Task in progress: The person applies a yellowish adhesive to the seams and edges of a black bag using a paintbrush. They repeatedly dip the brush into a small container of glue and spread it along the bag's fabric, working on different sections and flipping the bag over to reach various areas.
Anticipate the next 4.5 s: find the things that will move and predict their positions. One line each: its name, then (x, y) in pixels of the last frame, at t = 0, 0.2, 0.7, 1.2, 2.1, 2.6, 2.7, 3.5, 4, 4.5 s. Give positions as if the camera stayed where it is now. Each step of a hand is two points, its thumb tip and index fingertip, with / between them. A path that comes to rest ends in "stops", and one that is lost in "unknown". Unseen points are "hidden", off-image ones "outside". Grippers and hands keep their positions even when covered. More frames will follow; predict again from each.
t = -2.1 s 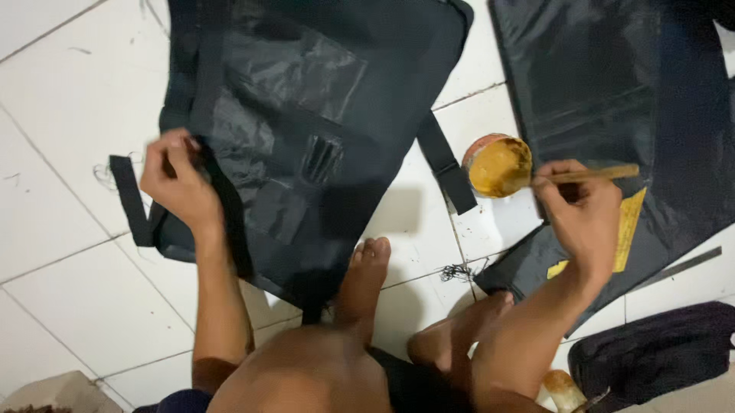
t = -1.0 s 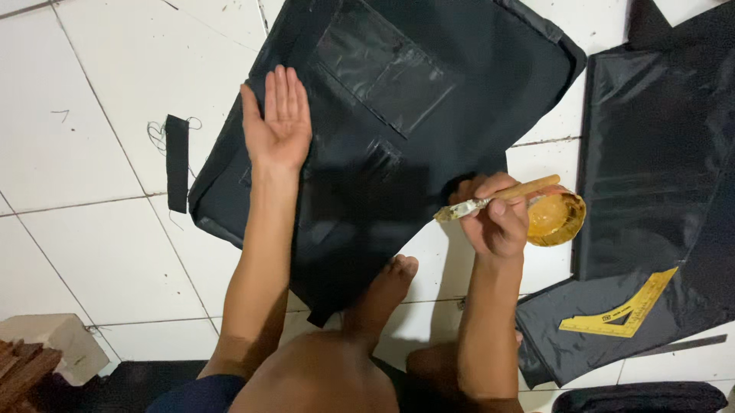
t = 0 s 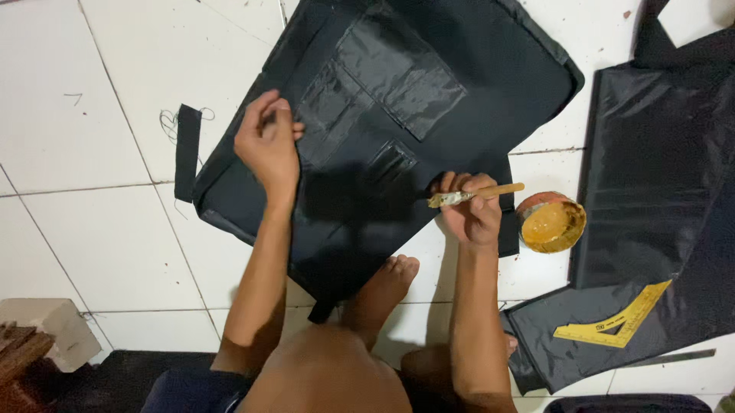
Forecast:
wooden-handled paintbrush: (475, 194) (477, 193) (489, 195) (477, 194) (475, 190) (405, 131) (392, 123) (403, 88) (387, 108) (370, 127)
black bag with pockets: (374, 138) (375, 138) (373, 135) (374, 136) (373, 133) (367, 131) stops
left hand: (276, 112)/(267, 100) (279, 114)/(266, 109) (255, 90)/(261, 85) (266, 86)/(268, 84) (278, 64)/(284, 71) (275, 116)/(301, 127) (271, 113)/(298, 128) (268, 115)/(290, 129) (266, 114)/(287, 125) (268, 118)/(282, 114)
right hand: (471, 205)/(462, 198) (474, 207)/(464, 197) (491, 205)/(483, 193) (482, 206)/(476, 193) (479, 201)/(470, 189) (386, 133)/(401, 114) (370, 117)/(379, 104) (385, 83)/(393, 68) (365, 104)/(371, 92) (344, 125)/(350, 113)

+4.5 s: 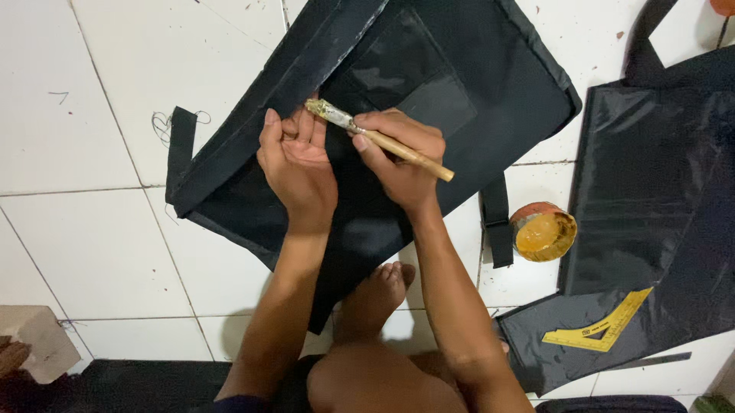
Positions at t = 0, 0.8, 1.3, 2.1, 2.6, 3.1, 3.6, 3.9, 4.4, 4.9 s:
wooden-handled paintbrush: (379, 140) (397, 119) (519, 226) (592, 254) (595, 252) (617, 242) (540, 216) (356, 193) (344, 174) (355, 159)
black bag with pockets: (369, 138) (369, 139) (373, 142) (369, 142) (364, 152) (356, 148) stops
left hand: (272, 125)/(286, 122) (270, 127)/(294, 138) (277, 107)/(298, 103) (235, 130)/(242, 127) (243, 176)/(265, 162) (222, 186)/(251, 173) (226, 188)/(250, 169) (229, 187)/(254, 177) stops
right hand: (353, 138)/(360, 125) (373, 115)/(379, 104) (489, 228)/(487, 214) (567, 258)/(560, 246) (571, 253)/(568, 244) (591, 256)/(584, 259) (514, 224)/(518, 211) (330, 187)/(333, 174) (318, 165)/(317, 151) (332, 148)/(329, 140)

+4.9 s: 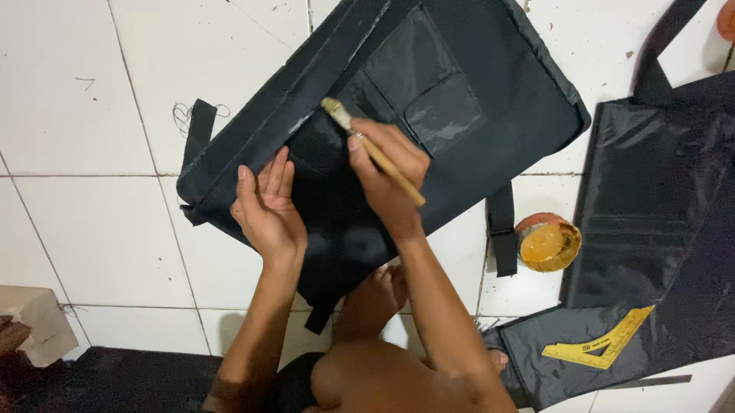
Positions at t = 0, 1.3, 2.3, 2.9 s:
wooden-handled paintbrush: (373, 151) (595, 269) (579, 239) (403, 120)
left hand: (245, 172)/(271, 170) (250, 173)/(251, 156) (248, 179)/(257, 170) (242, 178)/(250, 170)
right hand: (352, 140)/(350, 132) (574, 268)/(566, 254) (544, 236)/(542, 224) (378, 112)/(380, 98)

